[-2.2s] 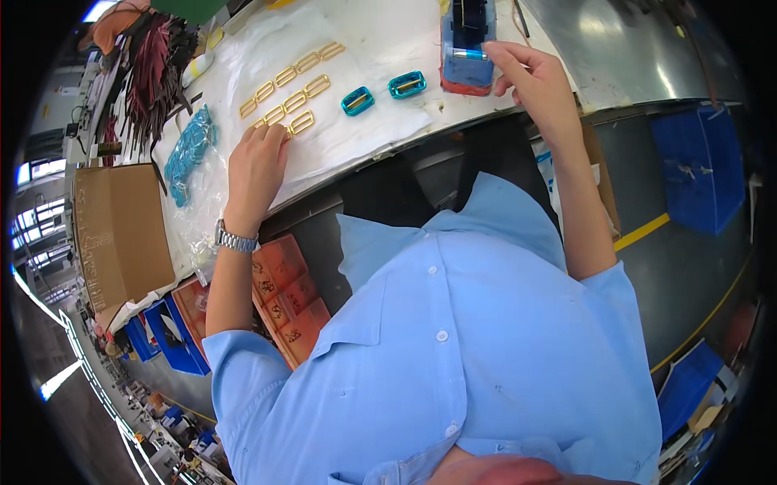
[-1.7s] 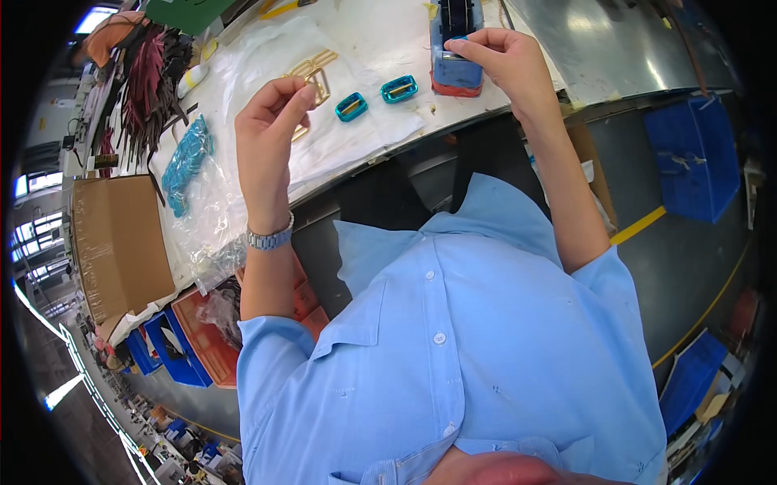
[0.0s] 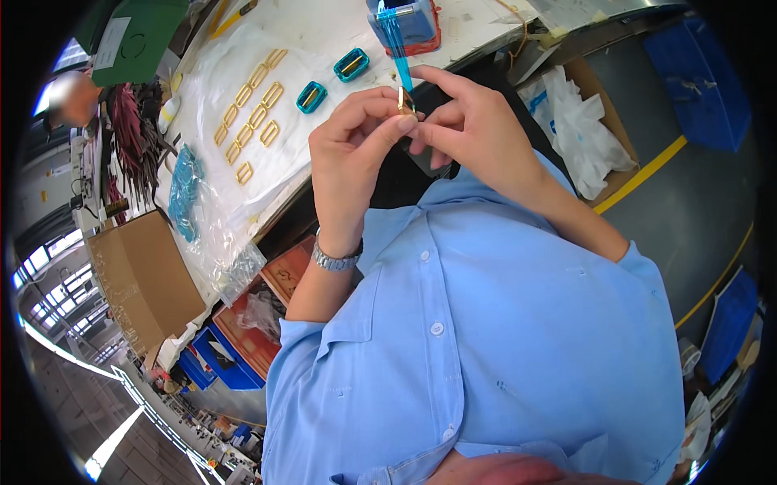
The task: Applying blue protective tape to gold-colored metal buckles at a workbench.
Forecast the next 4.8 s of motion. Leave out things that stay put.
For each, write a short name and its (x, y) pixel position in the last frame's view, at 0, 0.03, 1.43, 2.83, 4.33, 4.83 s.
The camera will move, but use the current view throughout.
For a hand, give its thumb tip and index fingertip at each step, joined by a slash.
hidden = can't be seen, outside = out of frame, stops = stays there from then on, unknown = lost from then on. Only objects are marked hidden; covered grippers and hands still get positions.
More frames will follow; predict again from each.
gold metal buckle: (406, 104) (405, 102) (398, 82) (403, 83) (412, 74) (409, 56)
blue protective tape strip: (399, 63) (399, 62) (393, 43) (396, 40) (405, 39) (401, 30)
left hand: (406, 119)/(403, 110) (404, 118)/(401, 109) (387, 73)/(387, 94) (405, 92)/(400, 86) (409, 55)/(410, 67) (395, 39)/(399, 59)
right hand: (418, 130)/(414, 78) (417, 130)/(416, 79) (391, 112)/(397, 69) (400, 62)/(393, 77) (425, 96)/(410, 87) (407, 78)/(398, 55)

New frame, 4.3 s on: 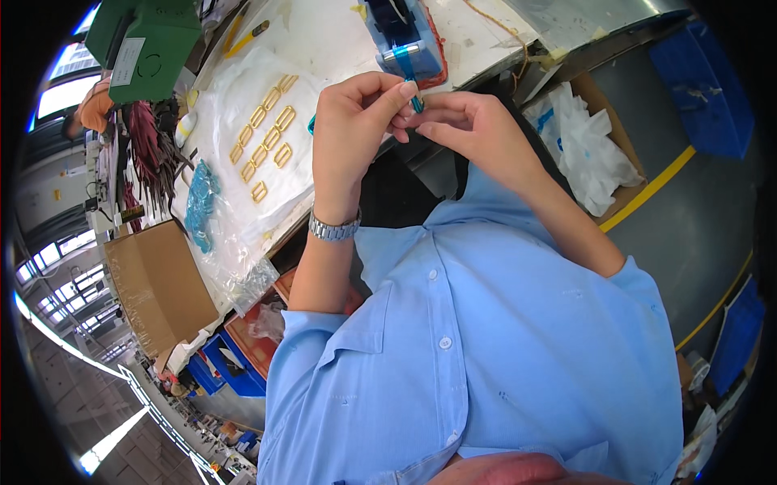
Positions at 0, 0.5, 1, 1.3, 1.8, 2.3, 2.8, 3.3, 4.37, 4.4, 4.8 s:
gold metal buckle: (414, 102) (412, 85) (409, 84) (424, 106) (415, 148) (395, 160) (310, 133) (318, 120) stops
gold metal buckle: (259, 192) (259, 192) (259, 192) (259, 192) (259, 192) (259, 192) (259, 192) (259, 192) (253, 157) (261, 152) (317, 125)
blue protective tape strip: (407, 68) (402, 60) (400, 58) (403, 49) (403, 49) (403, 49) (403, 49) (403, 49) (393, 44) (392, 42) (379, 76)
left hand: (411, 83)/(413, 94) (397, 68)/(402, 87) (399, 65)/(404, 89) (418, 88)/(419, 110) (409, 137)/(407, 144) (398, 153)/(391, 146) (333, 139)/(316, 124) (331, 125)/(319, 112) (253, 165)/(252, 162) (258, 159)/(258, 155) (306, 127)/(316, 119)
right hand: (427, 123)/(414, 112) (408, 107)/(401, 83) (405, 105)/(399, 86) (418, 126)/(415, 105) (418, 164)/(410, 127) (407, 144)/(405, 145) (385, 124)/(382, 124) (429, 72)/(428, 39) (402, 38)/(411, 37) (399, 38)/(409, 36) (405, 92)/(406, 86)

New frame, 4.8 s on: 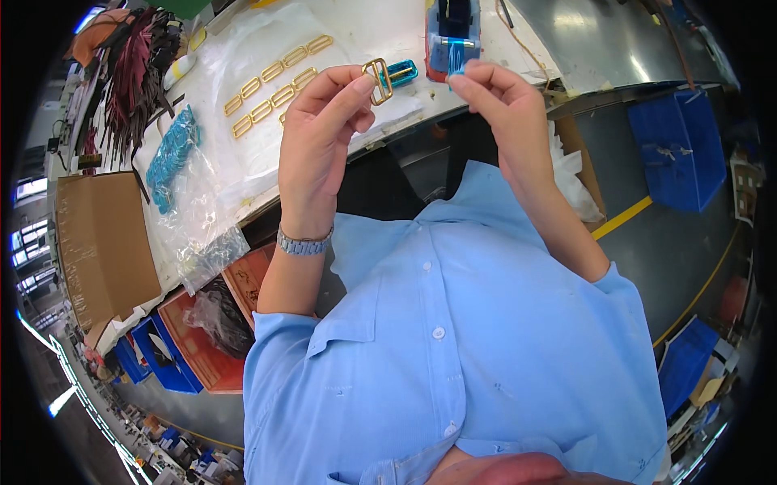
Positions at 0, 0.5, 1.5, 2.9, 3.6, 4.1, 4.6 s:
gold metal buckle: (378, 81) (446, 99) (443, 99) (434, 83) (444, 69) (445, 97) (440, 90)
blue protective tape strip: (456, 59) (460, 92) (460, 78) (454, 53) (460, 48) (466, 67) (458, 56)
left hand: (361, 81)/(368, 78) (443, 116)/(437, 106) (445, 112)/(439, 106) (433, 66)/(432, 83) (440, 91)/(438, 75) (446, 113)/(448, 107) (446, 75)/(446, 80)
right hand: (456, 84)/(454, 80) (458, 123)/(445, 117) (458, 118)/(444, 123) (439, 99)/(435, 68) (451, 79)/(438, 73) (461, 103)/(441, 109) (461, 86)/(432, 99)

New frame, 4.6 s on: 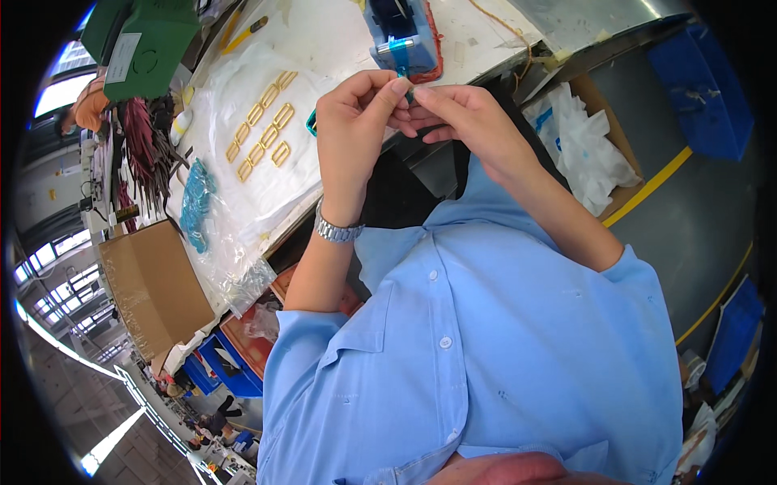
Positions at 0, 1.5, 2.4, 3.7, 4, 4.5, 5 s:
gold metal buckle: (408, 93) (419, 143) (327, 123) (317, 119) stops
gold metal buckle: (280, 153) (280, 153) hidden (269, 152) (277, 109) (337, 76) (395, 107)
blue protective tape strip: (401, 59) (397, 44) (397, 44) (397, 44) (405, 41) (405, 50) (411, 90)
left hand: (401, 81)/(406, 84) (411, 131)/(417, 141) (337, 139)/(317, 120) (273, 159)/(271, 153) (275, 116)/(280, 111) (340, 87)/(343, 79) (403, 126)/(392, 118)
right hand: (419, 88)/(400, 107) (410, 157)/(401, 126) (364, 129)/(358, 117) (451, 50)/(433, 42) (405, 36)/(409, 36) (407, 67)/(404, 61) (425, 120)/(406, 114)

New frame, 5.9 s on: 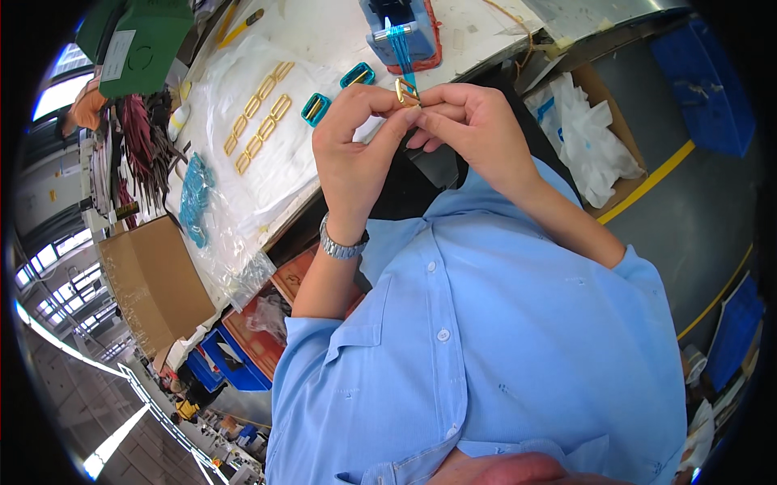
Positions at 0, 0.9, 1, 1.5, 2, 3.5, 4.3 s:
gold metal buckle: (407, 95) (404, 126) (406, 127) (377, 118) (393, 87) (408, 91) (413, 97)
left hand: (410, 114)/(404, 107) (397, 132)/(399, 139) (398, 133)/(400, 141) (379, 134)/(382, 130) (402, 109)/(401, 100) (412, 113)/(410, 100) (398, 107)/(403, 94)
right hand: (417, 116)/(406, 111) (410, 108)/(400, 115) (410, 106)/(401, 114) (417, 103)/(408, 115) (416, 113)/(410, 126) (435, 100)/(423, 112) (440, 101)/(426, 108)

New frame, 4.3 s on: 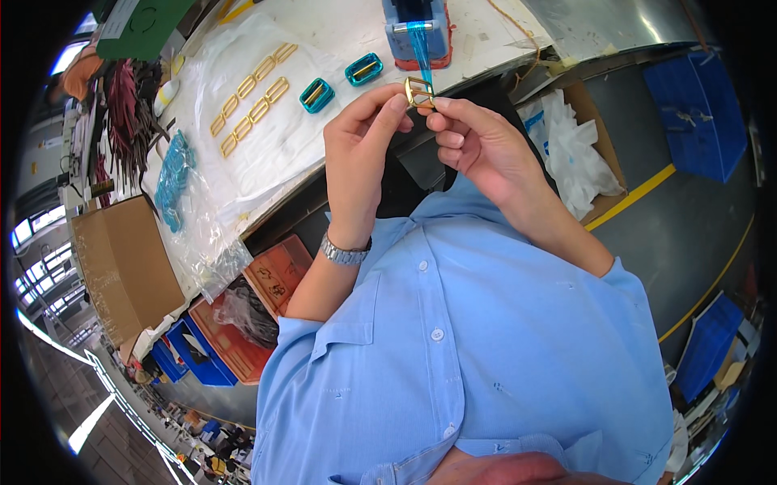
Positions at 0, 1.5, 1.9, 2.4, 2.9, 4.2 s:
gold metal buckle: (419, 93) (420, 80) (427, 73) (422, 71) (425, 63) (415, 67)
blue protective tape strip: (422, 58) (421, 49) (419, 43) stops
left hand: (403, 102)/(409, 90) (416, 93)/(431, 96) (416, 85)/(425, 90) (413, 87)/(422, 93) (423, 106)/(428, 107) (412, 84)/(401, 89)
right hand: (446, 101)/(430, 107) (427, 102)/(422, 65) (426, 95)/(421, 65) (425, 93)/(418, 68) (428, 80)/(413, 72) (436, 67)/(408, 83)

